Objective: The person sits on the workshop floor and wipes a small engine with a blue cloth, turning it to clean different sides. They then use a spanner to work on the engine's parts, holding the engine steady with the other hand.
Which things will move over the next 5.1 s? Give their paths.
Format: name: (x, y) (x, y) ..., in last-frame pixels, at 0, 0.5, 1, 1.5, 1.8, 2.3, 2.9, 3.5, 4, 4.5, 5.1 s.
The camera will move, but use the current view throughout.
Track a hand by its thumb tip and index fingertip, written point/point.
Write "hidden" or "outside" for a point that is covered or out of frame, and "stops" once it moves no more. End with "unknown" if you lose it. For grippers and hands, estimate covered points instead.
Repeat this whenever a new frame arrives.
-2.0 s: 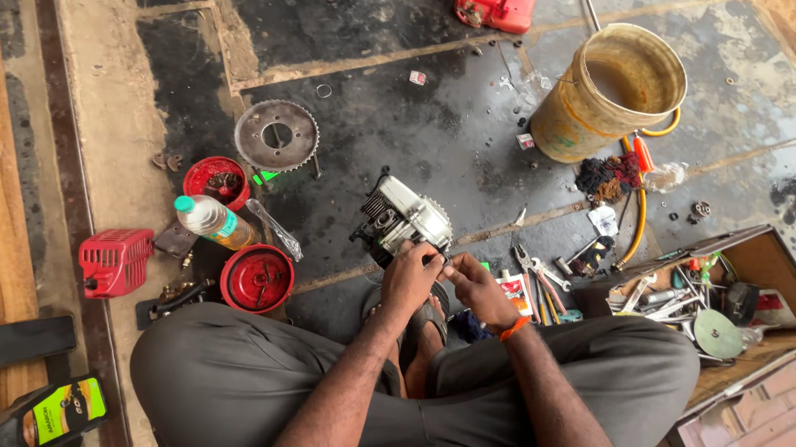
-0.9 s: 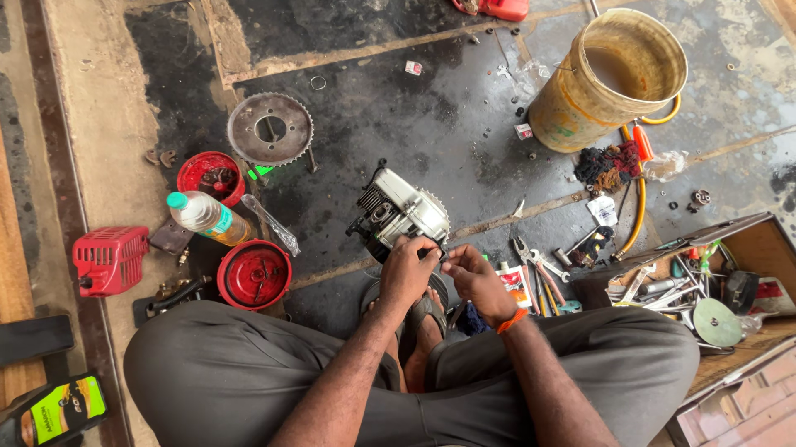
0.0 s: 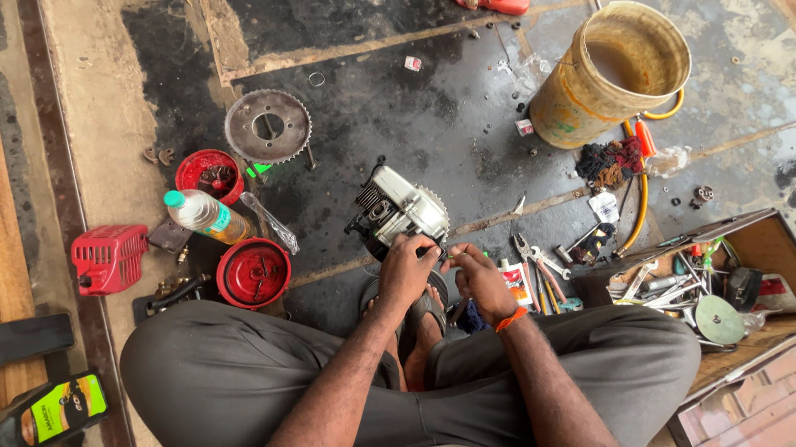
steel ring spanner: (456, 313) (461, 315) (457, 320) (454, 318) (452, 315) (453, 312) (451, 309) (451, 306) (438, 319) (445, 308) (478, 290)
right hand: (457, 251)/(447, 263) (454, 259)/(446, 261) (457, 250)/(445, 265) (452, 251)/(442, 269) (456, 255)/(444, 264) (454, 259)/(449, 257) (451, 259)/(452, 253) (446, 262)/(448, 256) (454, 247)/(438, 267) (440, 266)/(449, 258) (489, 237)/(509, 226)

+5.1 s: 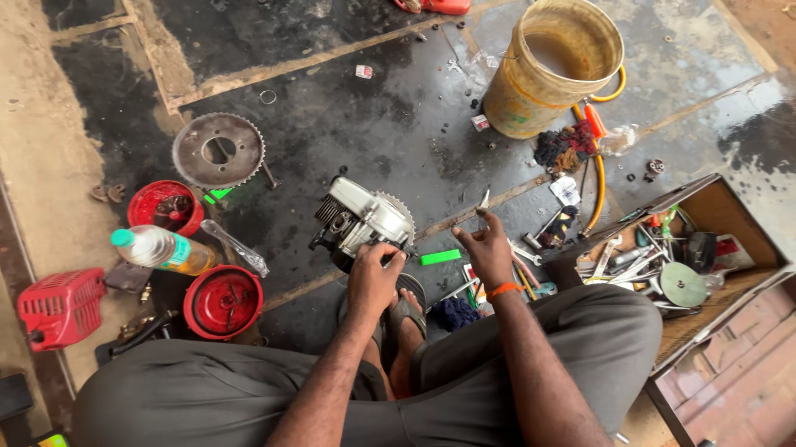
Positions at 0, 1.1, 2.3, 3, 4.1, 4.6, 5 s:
small dark metal socket: (711, 443) (711, 443) hidden (774, 273) (416, 261) (415, 262) (410, 258)
right hand: (453, 235)/(472, 222) (445, 297)/(450, 291) (707, 434)/outside (723, 287)/(725, 262) (419, 274)/(425, 263) (415, 271)/(420, 261) (415, 266)/(415, 258)

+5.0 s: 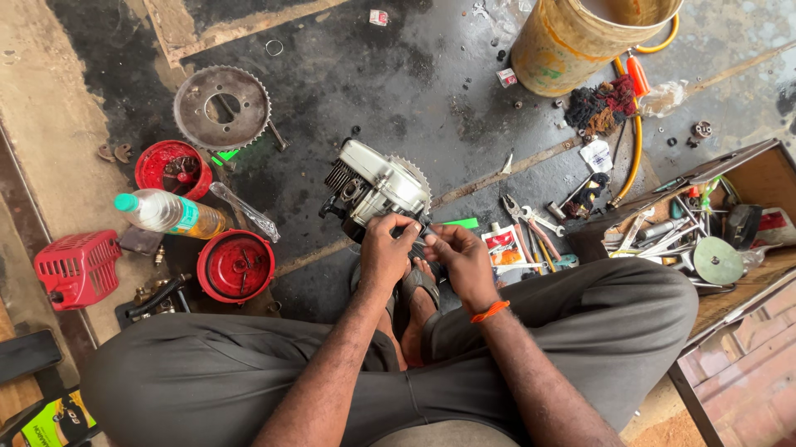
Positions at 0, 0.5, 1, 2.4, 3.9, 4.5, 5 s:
right hand: (431, 239)/(431, 230) (433, 233)/(425, 243) (439, 229)/(428, 253) (441, 226)/(427, 249) (437, 219)/(426, 251) (427, 235)/(426, 243) (428, 221)/(423, 248)

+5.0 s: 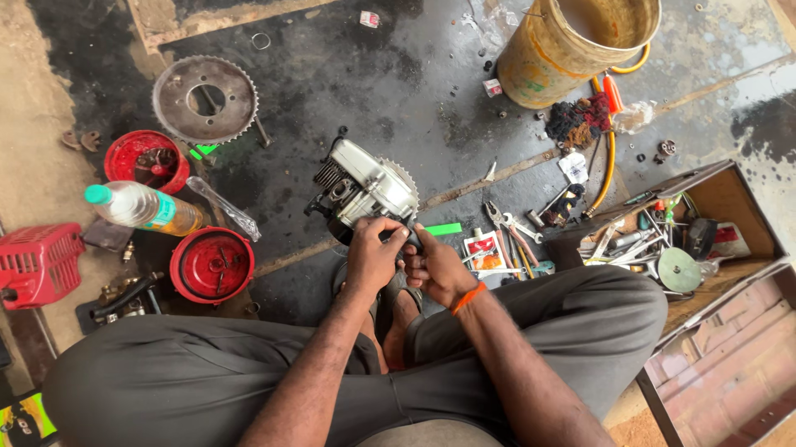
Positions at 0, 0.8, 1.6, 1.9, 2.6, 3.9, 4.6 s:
black smartphone: (5, 354) (5, 354) (5, 354) (5, 354) (5, 354) (5, 354) outside
dark blue cloth: (431, 302) (431, 302) (431, 302) (431, 302) (413, 302) (411, 281) (447, 235)
left hand: (405, 231)/(401, 231) (404, 231)/(398, 229) (399, 228)/(396, 230) (399, 228)/(394, 229) (394, 229)/(386, 233) (273, 294)/(276, 302) outside
right hand: (418, 225)/(413, 252) (425, 227)/(413, 249) (435, 220)/(417, 243) (422, 223)/(413, 253) (425, 282)/(439, 278) (414, 258)/(407, 247) (384, 285)/(386, 278)

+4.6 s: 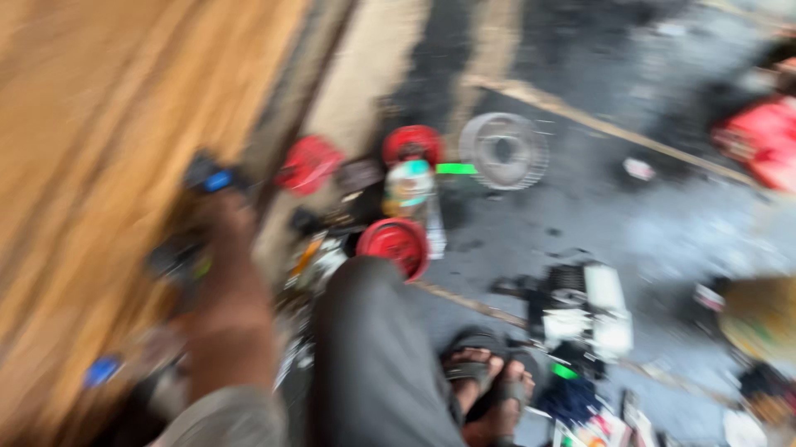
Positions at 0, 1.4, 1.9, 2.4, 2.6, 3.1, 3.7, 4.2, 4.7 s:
black smartphone: (214, 178) (569, 379) (549, 403) hidden hidden hidden hidden hidden hidden
steel ring spanner: hidden outside hidden hidden hidden outside outside outside (640, 412)
left hand: (223, 188)/(210, 192) (607, 406)/(614, 405) (568, 379)/(567, 396) (513, 304)/(476, 294) (491, 305)/(460, 297) (466, 305)/(438, 285) (491, 301)/(464, 269) (560, 411)/(535, 400) (548, 401)/(529, 389)
right hand: (509, 383)/(511, 377) outside/(627, 415) outside outside outside outside outside outside (649, 416)/(629, 392)

